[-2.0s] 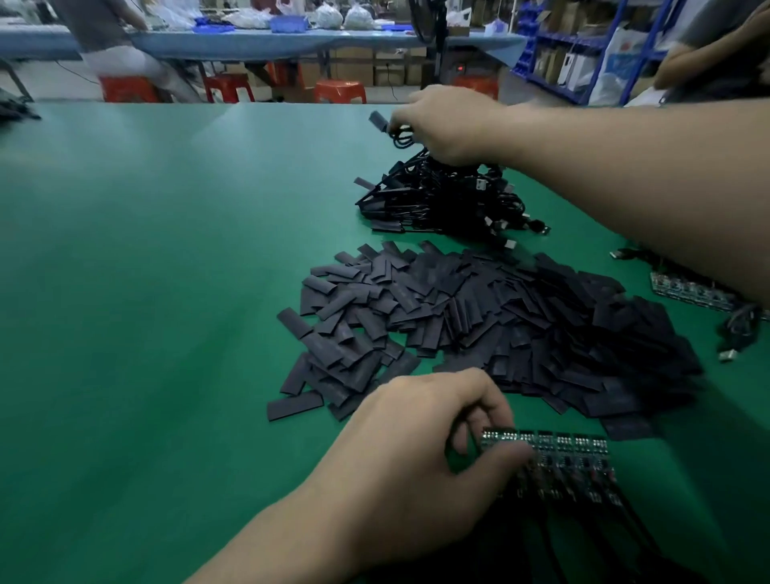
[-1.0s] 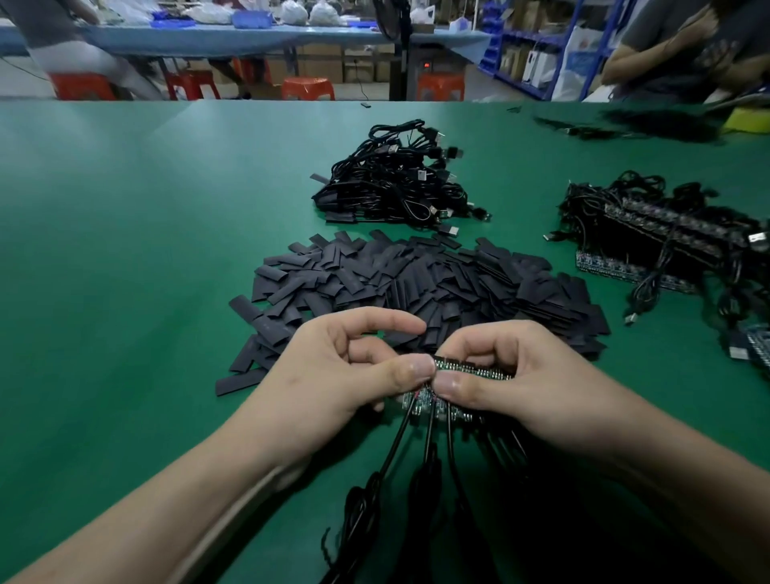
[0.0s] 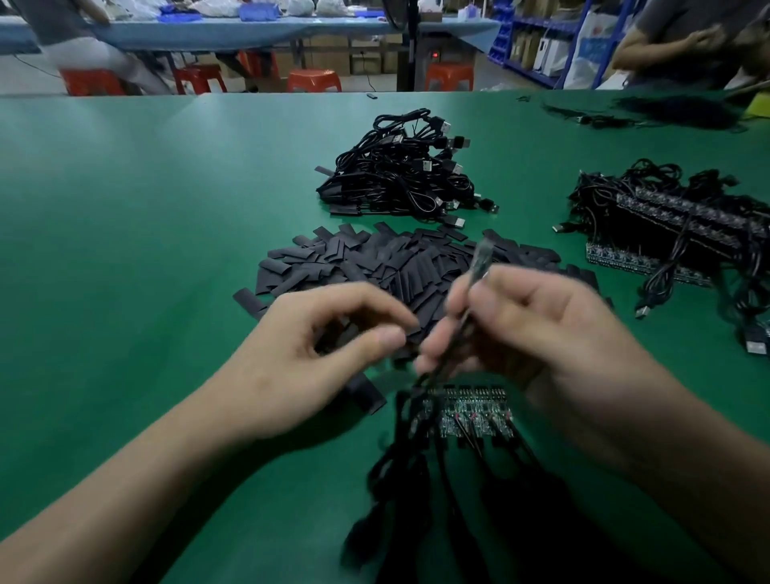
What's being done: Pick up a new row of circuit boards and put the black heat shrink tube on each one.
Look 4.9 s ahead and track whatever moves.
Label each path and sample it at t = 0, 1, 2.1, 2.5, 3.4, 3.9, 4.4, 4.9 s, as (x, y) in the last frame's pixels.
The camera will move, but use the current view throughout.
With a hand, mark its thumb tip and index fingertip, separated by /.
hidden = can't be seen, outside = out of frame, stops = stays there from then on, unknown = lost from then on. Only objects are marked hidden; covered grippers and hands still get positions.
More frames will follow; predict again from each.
black USB cable with circuit board: (415, 403) (466, 325) (464, 341) (458, 350) (458, 377) (456, 358) (460, 353) (464, 345)
black heat shrink tube: (363, 391) (424, 350) (412, 340) (415, 348) (430, 374) (421, 359) (419, 345) (433, 324)
left hand: (402, 334)/(415, 323) (451, 374)/(438, 335) (431, 353)/(424, 324) (442, 368)/(429, 339) (451, 390)/(450, 368) (436, 368)/(431, 343) (431, 354)/(428, 330) (432, 337)/(426, 304)
right hand: (465, 298)/(448, 322) (445, 328)/(444, 360) (476, 327)/(463, 366) (462, 342)/(472, 387) (452, 363)/(453, 403) (461, 370)/(468, 369) (466, 354)/(468, 357) (465, 347)/(470, 362)

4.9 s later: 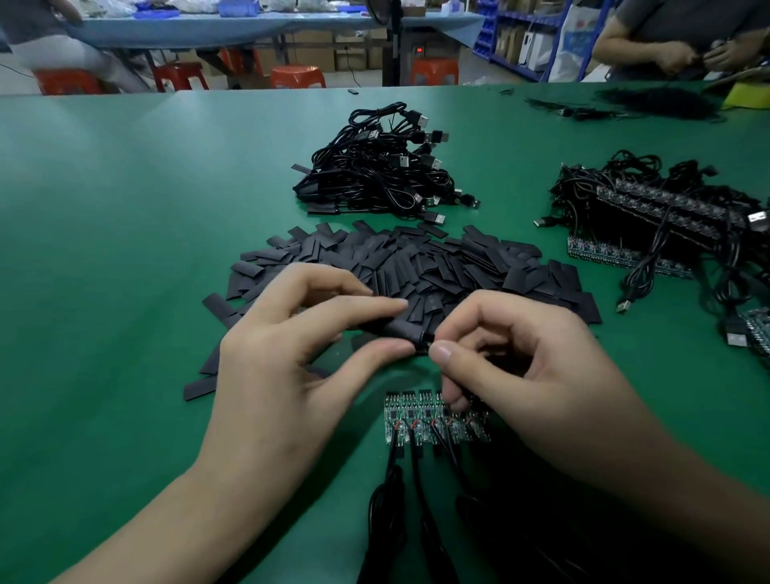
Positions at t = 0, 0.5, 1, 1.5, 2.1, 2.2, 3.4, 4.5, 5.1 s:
row of circuit boards with cables: (434, 419) (434, 419) (434, 419) (434, 419) (434, 419) (434, 419) (434, 419) (433, 360) (424, 362)
black USB cable with circuit board: (436, 349) (495, 365) (491, 365) (488, 373) (474, 398) (472, 397) (478, 371) (491, 384) (406, 68)
black heat shrink tube: (399, 329) (401, 316) (400, 313) (406, 318) (410, 328) (408, 329) (391, 310) (440, 307) (345, 53)
black USB cable with circuit board: (387, 508) (387, 508) (387, 508) (387, 508) (387, 508) (387, 508) (387, 508) (393, 462) (389, 464)
left hand: (402, 342)/(395, 306) (418, 353)/(382, 257) (405, 350)/(383, 269) (416, 350)/(388, 266) (409, 352)/(396, 276) (405, 360)/(396, 285) (403, 336)/(364, 261) (388, 352)/(397, 340) (385, 351)/(398, 336)
right hand: (437, 350)/(441, 367) (430, 351)/(431, 355) (428, 359)/(426, 354) (424, 353)/(421, 363) (426, 360)/(421, 375) (420, 362)/(420, 381) (433, 374)/(441, 382) (485, 367)/(476, 354) (380, 52)/(386, 49)

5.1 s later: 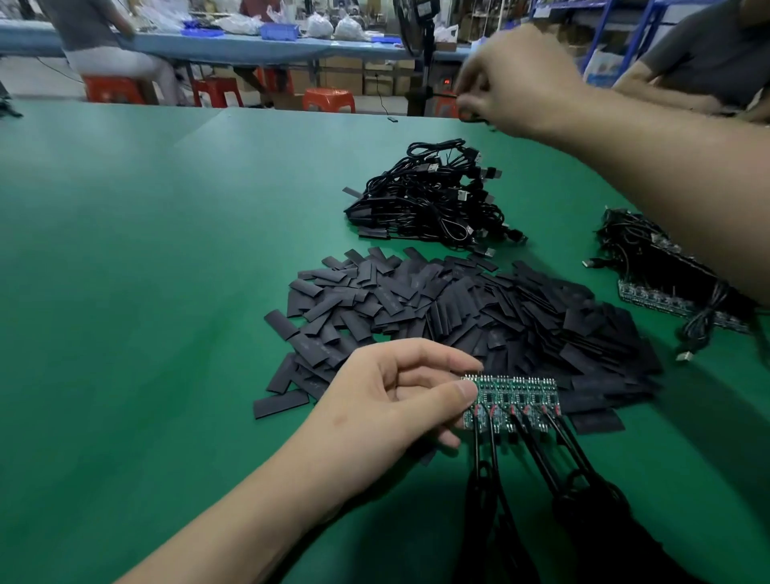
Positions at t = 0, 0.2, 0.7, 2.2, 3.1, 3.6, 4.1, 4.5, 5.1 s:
row of circuit boards with cables: (510, 403) (507, 404) (508, 400) (525, 420) (513, 455) stops
black USB cable with circuit board: (475, 111) (423, 138) (419, 169) (482, 194) hidden hidden hidden hidden hidden
black heat shrink tube: (421, 94) (384, 122) (400, 163) hidden hidden hidden hidden hidden hidden
black USB cable with circuit board: (479, 506) (479, 491) (473, 490) (466, 519) (612, 415) (633, 456) (535, 387) (521, 389) (515, 413)
black heat shrink tube: hidden hidden hidden hidden (425, 448) (454, 390) (481, 404) (466, 383) (461, 406)
black USB cable with circuit board: hidden hidden hidden (500, 560) (492, 574) stops
left hand: (473, 389)/(481, 374) (471, 394)/(476, 381) (468, 390)/(476, 373) (484, 406)/(487, 368) (443, 429)/(439, 408) (477, 397)/(457, 391) (506, 428)/(494, 386) (487, 403)/(478, 369) (482, 421)/(477, 392)
right hand: (456, 96)/(459, 93) (413, 126)/(418, 131) (419, 135)/(425, 152) (488, 410)/(479, 414) (636, 303)/(605, 324) (531, 367)/(512, 411) (500, 392)/(517, 420) (523, 378)/(530, 423) (517, 401)/(536, 445)

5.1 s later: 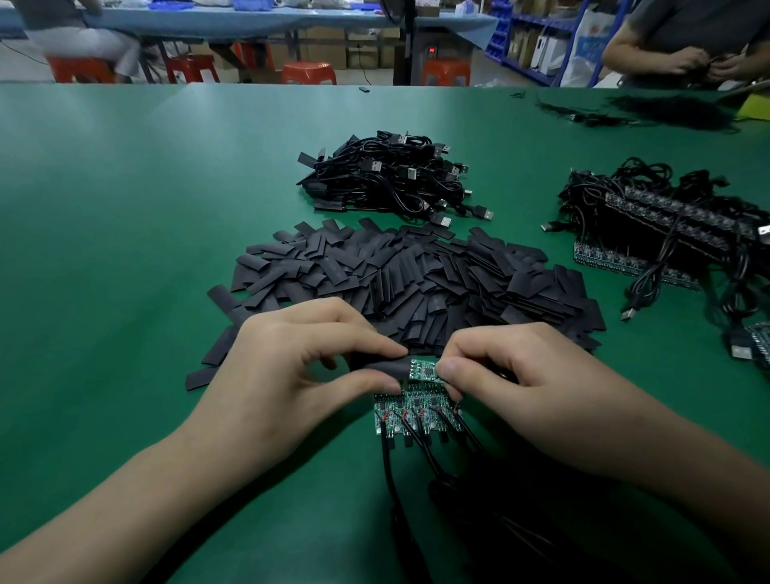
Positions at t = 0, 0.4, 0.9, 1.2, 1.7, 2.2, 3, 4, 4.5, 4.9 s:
black USB cable with circuit board: (436, 372) (435, 381) (483, 377) (495, 359) (493, 364) (497, 358) (487, 364) (458, 378) (438, 395) (456, 381)
black heat shrink tube: (383, 367) (389, 379) (393, 370) (384, 349) (391, 354) (390, 346) (398, 305) (384, 312) (393, 328) (383, 314)
left hand: (402, 381)/(401, 353) (407, 392)/(406, 363) (414, 384)/(416, 351) (403, 361)/(407, 329) (413, 366)/(417, 337) (407, 354)/(408, 324) (416, 328)/(386, 242) (398, 346)/(373, 292) (387, 342)/(380, 300) (396, 327)/(376, 291)
right hand: (436, 360)/(456, 402) (438, 364)/(453, 403) (426, 364)/(427, 358) (440, 353)/(437, 354) (427, 357)/(433, 352) (438, 347)/(436, 355) (439, 336)/(444, 333) (425, 366)/(420, 349) (416, 373)/(396, 374) (413, 398)/(410, 361)

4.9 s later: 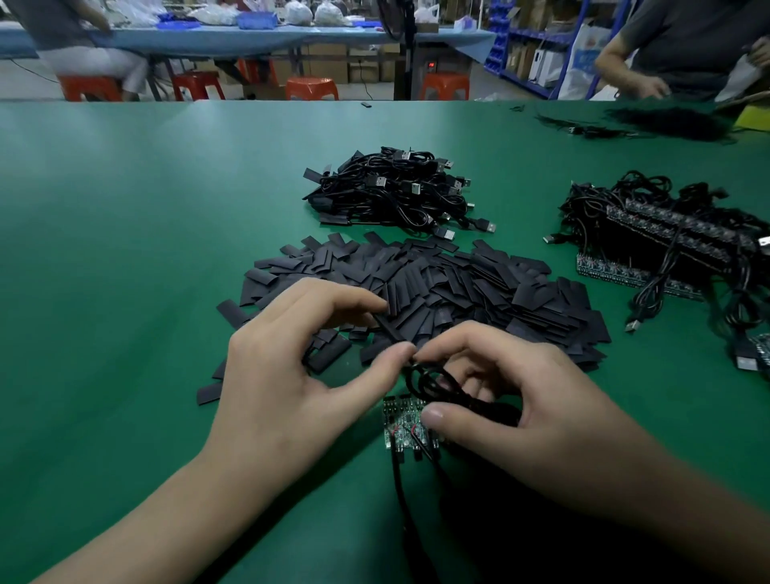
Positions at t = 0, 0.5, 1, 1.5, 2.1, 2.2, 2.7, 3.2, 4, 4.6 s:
row of circuit boards with cables: (415, 425) (419, 418) (430, 400) (437, 385) (435, 394) (434, 394) (430, 419) (426, 427) stops
black USB cable with circuit board: (463, 395) (443, 145) (386, 157) (386, 157) (386, 157) (386, 157) hidden hidden hidden hidden
black heat shrink tube: (390, 329) (398, 134) (345, 161) stops
black USB cable with circuit board: (411, 539) (406, 535) (406, 529) (402, 532) (407, 535) (406, 535) (379, 503) (600, 419) (463, 357) (451, 366)
left hand: (403, 342)/(383, 306) (447, 420)/(399, 390) (416, 393)/(411, 382) (403, 380)/(405, 338) (421, 385)/(423, 341) (424, 388)/(422, 343) (406, 367)/(400, 328) (388, 358)/(388, 320) (429, 377)/(425, 345) (417, 377)/(414, 345)
right hand: (421, 413)/(418, 376) (431, 161)/(424, 142) (357, 189)/(358, 204) (411, 380)/(410, 390) (423, 390)/(409, 394) (421, 388)/(408, 394) (392, 413)/(387, 381) (578, 216)/(553, 243) (432, 351)/(425, 381) (446, 355)/(433, 392)

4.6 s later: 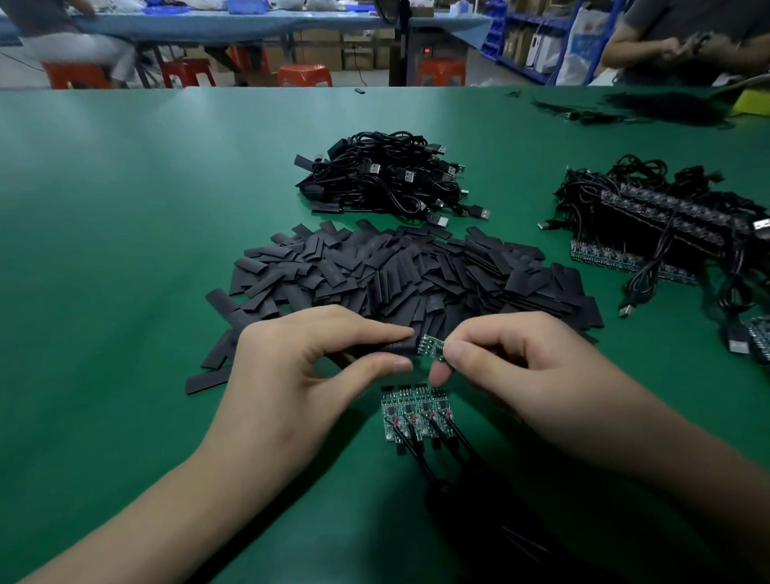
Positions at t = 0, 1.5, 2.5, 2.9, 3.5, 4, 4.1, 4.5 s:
black USB cable with circuit board: (443, 352) (499, 368) (494, 367) (495, 372) (506, 366) (490, 381) (490, 381) (505, 374)
black heat shrink tube: (391, 347) (400, 362) (400, 314) (398, 318) (413, 323) (404, 328) (404, 328) (410, 319)
left hand: (410, 363)/(406, 332) (421, 375)/(425, 347) (423, 351)/(394, 267) (414, 345)/(379, 281) (412, 346)/(396, 276) (405, 355)/(398, 297) (404, 354)/(397, 299) (420, 349)/(400, 280)
right hand: (438, 342)/(425, 379) (436, 362)/(438, 366) (433, 353)/(424, 352) (435, 363)/(427, 356) (439, 356)/(425, 347) (431, 356)/(422, 339) (430, 357)/(424, 339) (440, 354)/(428, 344)

